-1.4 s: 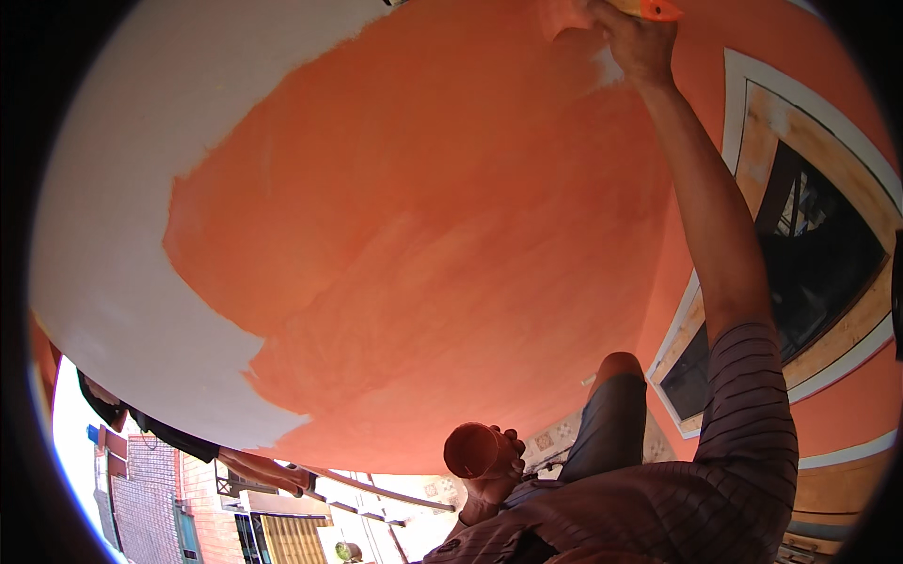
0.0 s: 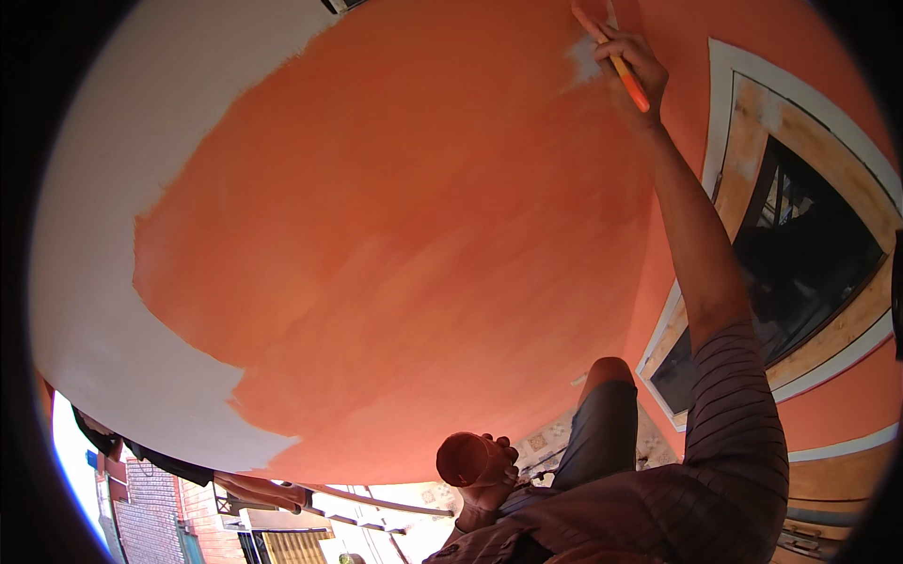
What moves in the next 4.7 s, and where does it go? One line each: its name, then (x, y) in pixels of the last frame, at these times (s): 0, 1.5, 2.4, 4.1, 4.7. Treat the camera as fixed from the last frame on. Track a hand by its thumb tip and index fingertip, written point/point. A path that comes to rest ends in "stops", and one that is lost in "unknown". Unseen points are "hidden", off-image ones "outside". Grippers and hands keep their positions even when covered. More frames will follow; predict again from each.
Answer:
paintbrush with orange-tipped handle: (611, 55) (637, 64) (654, 93) (674, 70) (666, 49)
right hand: (596, 48)/(596, 50) (618, 53)/(622, 60) (636, 86)/(639, 87) (663, 59)/(663, 57) (647, 31)/(652, 32)

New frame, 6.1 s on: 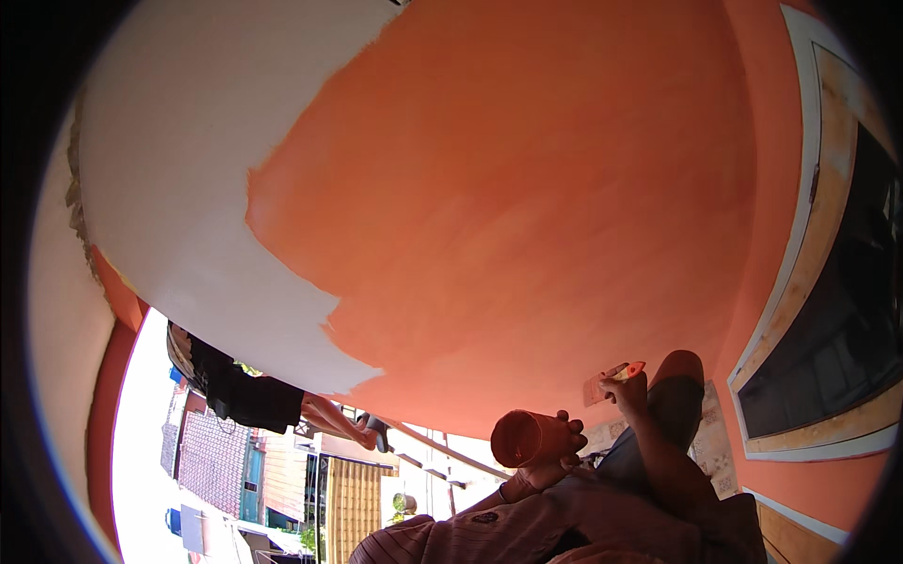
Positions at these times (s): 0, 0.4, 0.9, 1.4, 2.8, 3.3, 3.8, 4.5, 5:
paintbrush with orange-tipped handle: (614, 379) (621, 374) (635, 378) (603, 396) (628, 366) (696, 354) (717, 340) (680, 313) (672, 288)
small cup of orange paint: (526, 439) (531, 438) (524, 436) (538, 430) (650, 400) (702, 396) (724, 395) (686, 361) (683, 346)
left hand: (519, 425)/(560, 414) (522, 423)/(564, 412) (511, 423)/(541, 412) (514, 418)/(544, 409) (607, 431)/(595, 434) (584, 463)/(565, 475) (554, 457)/(553, 472) (559, 455)/(561, 470) (574, 434)/(555, 445)
right hand: (602, 379)/(608, 378) (614, 370)/(618, 371) (626, 377)/(630, 375) (590, 405)/(594, 394) (672, 367)/(645, 357) (729, 357)/(703, 351) (750, 342)/(730, 342) (691, 308)/(679, 320) (678, 283)/(668, 301)

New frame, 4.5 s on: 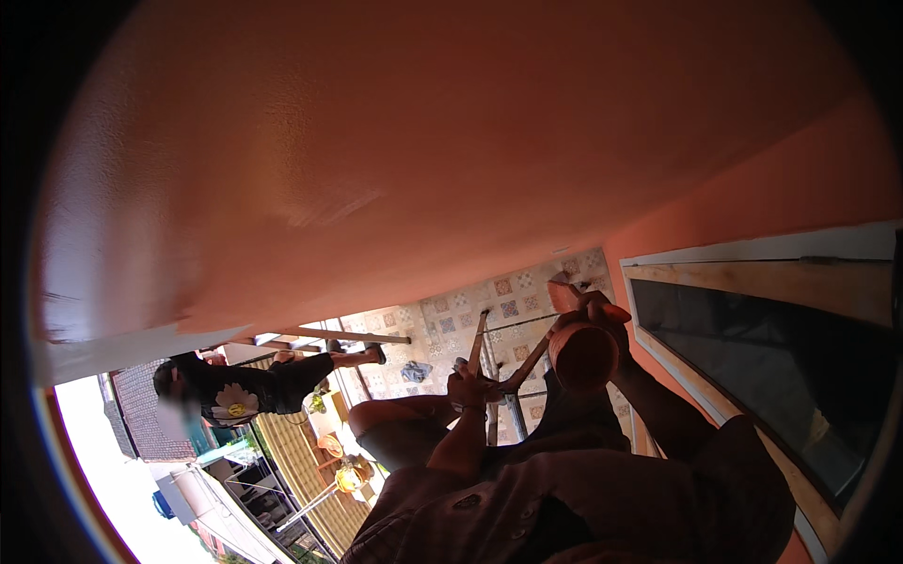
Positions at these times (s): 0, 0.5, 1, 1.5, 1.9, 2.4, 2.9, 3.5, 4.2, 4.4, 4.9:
paintbrush with orange-tipped handle: (584, 302) (584, 309) (561, 297) (541, 282) (593, 248) (768, 138) (534, 34) (755, 62) hidden (236, 324) (187, 347)
small cup of orange paint: (583, 352) (583, 368) (525, 361) (503, 358) (462, 387) (469, 390) (474, 377) (468, 380) (475, 375) (480, 366) (473, 379)
left hand: (462, 363)/(465, 373) (473, 347)/(458, 358) (548, 354)/(556, 317) (482, 345)/(521, 319) (426, 382)/(460, 351) (438, 381)/(466, 359) (444, 372)/(471, 347) (437, 369)/(463, 349) (443, 365)/(468, 344) (444, 359)/(469, 336) (430, 369)/(451, 350)
right hand: (596, 301)/(581, 307) (591, 309)/(577, 317) (555, 301)/(542, 306) (517, 301)/(510, 270) (567, 242)/(560, 212) (778, 114)/(777, 95) (440, 32)/outside (698, 12)/outside unknown

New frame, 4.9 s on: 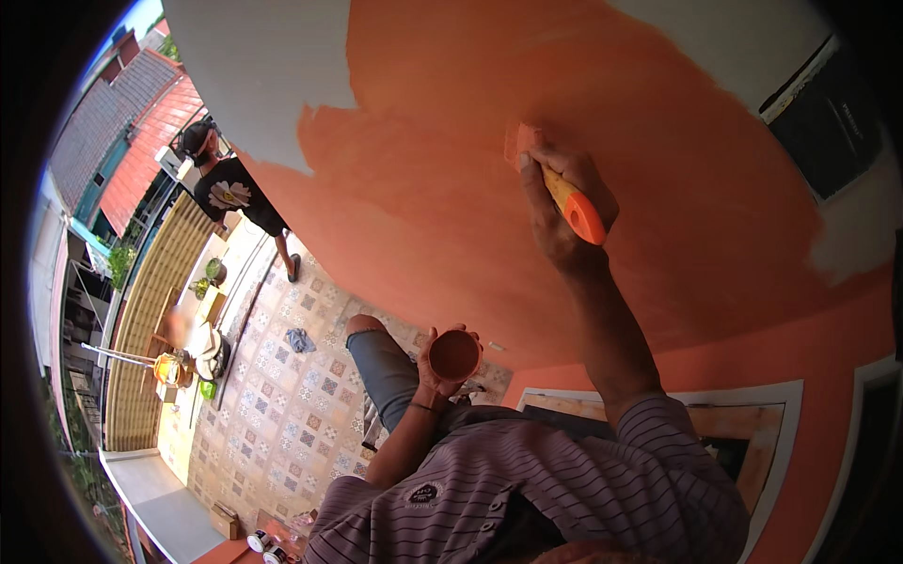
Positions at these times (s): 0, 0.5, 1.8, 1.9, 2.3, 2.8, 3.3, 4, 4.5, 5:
paintbrush with orange-tipped handle: (553, 179) (513, 264) (672, 302) (694, 310) (719, 317) (697, 220) (682, 209) (549, 62) (802, 317) (528, 44)
small cup of orange paint: (454, 355) (445, 361) (434, 350) (434, 350) (442, 355) (445, 356) (439, 357) (434, 359) (442, 352) (446, 357)
left hand: (429, 327)/(460, 326) (423, 331)/(456, 330) (419, 329)/(455, 329) (419, 330)/(455, 329) (423, 333)/(459, 331) (426, 331)/(462, 332) (419, 332)/(456, 329) (410, 333)/(447, 326) stops
right hand: (525, 156)/(535, 152) (497, 260)/(503, 256) (659, 293)/(674, 284) (686, 298)/(697, 293) (712, 304)/(723, 300) (684, 204)/(696, 200) (681, 180)/(683, 174) (522, 47)/(527, 41) (803, 285)/(804, 281) (520, 23)/(508, 13)

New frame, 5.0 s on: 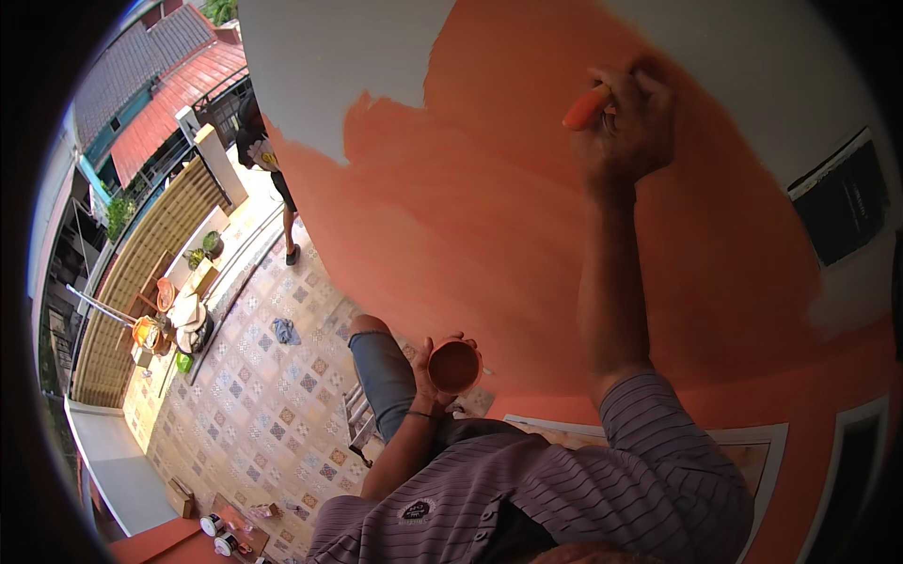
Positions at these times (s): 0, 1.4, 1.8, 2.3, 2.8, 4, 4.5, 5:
paintbrush with orange-tipped handle: (601, 97) (413, 85) (556, 168) (735, 343) (516, 184) (643, 302) (660, 321) (740, 326)
small cup of orange paint: (453, 367) (450, 366) (439, 367) (434, 359) (422, 359) (416, 338) stops
left hand: (423, 336)/(458, 334) (416, 338)/(451, 331) (410, 338)/(445, 330) (415, 333)/(450, 329) (406, 335)/(439, 329) stops
right hand: (596, 76)/(593, 67) (425, 80)/(409, 74) (540, 158)/(541, 161) (735, 326)/(736, 327) (505, 189)/(514, 187) (637, 290)/(640, 298) (673, 309)/(677, 310) (743, 299)/(746, 301)

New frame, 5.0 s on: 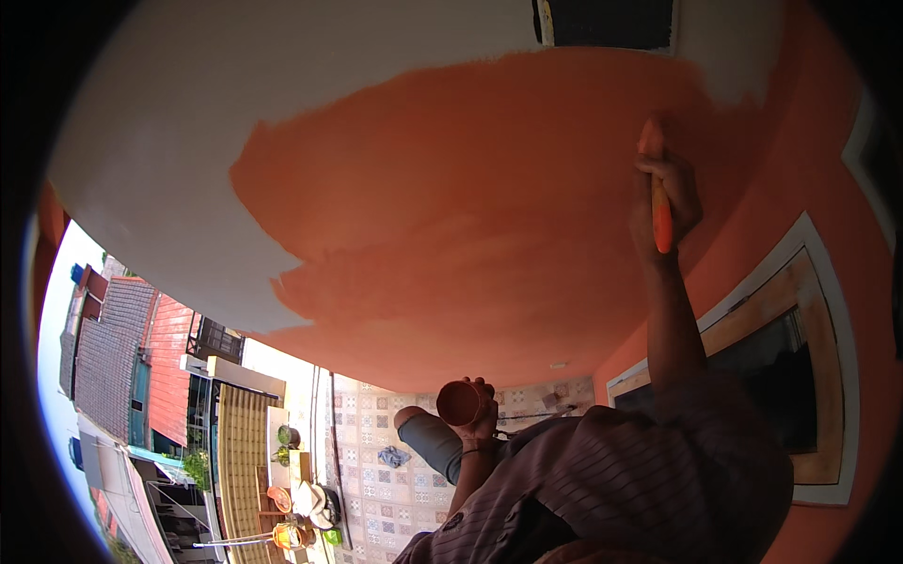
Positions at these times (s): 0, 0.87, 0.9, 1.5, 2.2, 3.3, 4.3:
paintbrush with orange-tipped handle: (657, 185) (280, 250) (271, 253) (506, 153) (700, 140) (469, 138) (636, 136)
small cup of orange paint: (459, 403) (474, 424) (475, 425) (471, 402) (475, 399) (470, 408) (485, 398)
left hand: (440, 401)/(464, 379) (444, 418)/(459, 393) (444, 417)/(459, 393) (449, 395)/(470, 376) (456, 394)/(477, 376) (447, 398)/(468, 378) (462, 390)/(486, 371)
right hand: (639, 159)/(639, 160) (280, 254)/(273, 256) (275, 257)/(269, 259) (478, 146)/(483, 149) (673, 125)/(682, 126) (450, 126)/(440, 130) (620, 138)/(630, 143)

